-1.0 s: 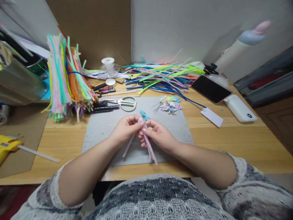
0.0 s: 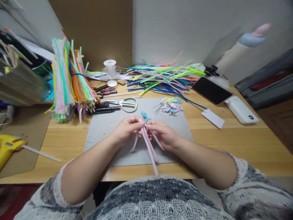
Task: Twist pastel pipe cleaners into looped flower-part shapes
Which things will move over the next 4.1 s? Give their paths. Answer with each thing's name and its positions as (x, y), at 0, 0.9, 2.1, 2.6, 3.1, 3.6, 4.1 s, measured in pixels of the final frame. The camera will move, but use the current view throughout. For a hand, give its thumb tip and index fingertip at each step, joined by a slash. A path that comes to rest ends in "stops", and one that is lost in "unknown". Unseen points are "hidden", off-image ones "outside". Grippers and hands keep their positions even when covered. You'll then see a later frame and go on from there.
pale pink pipe cleaner bundle: (146, 138) (146, 138) (142, 132) (142, 132) (146, 129) (151, 116) (144, 133)
left hand: (147, 123)/(144, 125) (148, 124)/(148, 121) (149, 128)/(145, 126) (149, 129)/(145, 130) (149, 128)/(143, 131) (142, 123)/(140, 120) (150, 128)/(154, 134)
right hand: (146, 126)/(145, 129) (143, 132)/(147, 130) (146, 125)/(146, 124) (147, 123)/(146, 126) (150, 119)/(151, 122) (161, 109)/(162, 112) (151, 122)/(151, 127)

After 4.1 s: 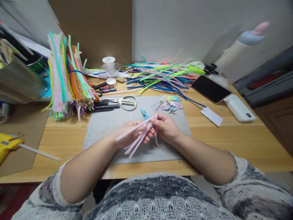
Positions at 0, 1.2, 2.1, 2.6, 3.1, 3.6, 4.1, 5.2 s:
pale pink pipe cleaner bundle: (144, 131) (142, 128) (156, 110) (159, 112) (156, 139) (145, 137) stops
left hand: (150, 126)/(153, 132) (150, 124)/(151, 132) (145, 120)/(147, 124) (149, 125)/(144, 132) (104, 172)/(123, 158) (153, 130)/(147, 125) (147, 120)/(142, 122) (146, 121)/(145, 121)
right hand: (150, 120)/(150, 124) (147, 124)/(150, 127) (172, 96)/(175, 102) (175, 95)/(177, 100) (155, 121)/(158, 123) (145, 124)/(148, 126) (144, 129)/(147, 130) (146, 124)/(146, 126)

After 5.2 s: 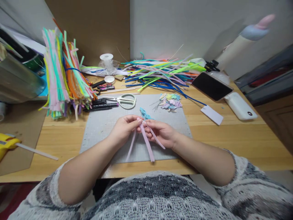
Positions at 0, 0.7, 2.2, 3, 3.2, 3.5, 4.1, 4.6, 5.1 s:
pale pink pipe cleaner bundle: (145, 136) (146, 136) (144, 132) (146, 129) (146, 128) (144, 129) (142, 132) stops
right hand: (145, 123)/(145, 125) (146, 127)/(143, 126) (140, 133)/(140, 126) (141, 130)/(141, 124) (143, 129)/(142, 124) (141, 128)/(140, 124) (143, 124)/(146, 128) (144, 126)/(143, 129) (143, 125)/(144, 134)

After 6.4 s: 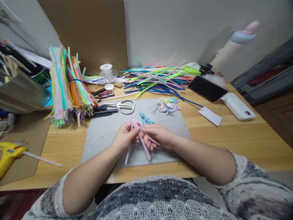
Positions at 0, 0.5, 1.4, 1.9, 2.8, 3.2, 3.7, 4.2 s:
right hand: (141, 129)/(142, 137) (141, 129)/(143, 136) (143, 133)/(145, 140) (141, 133)/(144, 143) (143, 135)/(152, 141) (143, 131)/(145, 137) (142, 133)/(140, 133) (143, 134)/(143, 135)

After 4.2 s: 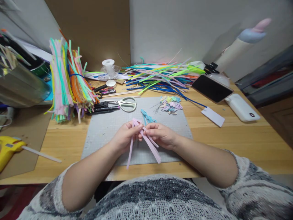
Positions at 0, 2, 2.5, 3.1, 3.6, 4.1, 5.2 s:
pale pink pipe cleaner bundle: (143, 136) (142, 133) (143, 132) (139, 131) stops
left hand: (146, 126)/(144, 130) (146, 126)/(142, 128) (145, 126)/(142, 129) (141, 121)/(138, 126) (142, 122)/(139, 124) (142, 122)/(139, 127) (140, 119)/(136, 123)

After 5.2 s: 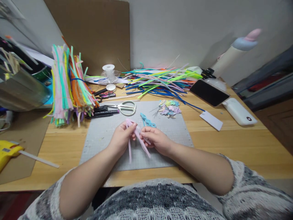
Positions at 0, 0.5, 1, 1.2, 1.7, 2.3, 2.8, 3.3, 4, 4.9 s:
left hand: (139, 123)/(136, 127) (144, 129)/(142, 132) (142, 125)/(138, 130) (142, 127)/(138, 130) (142, 127)/(138, 130) (144, 128)/(139, 131) (144, 129)/(143, 131) (145, 130)/(146, 132) (142, 126)/(139, 132) (145, 129)/(142, 133)

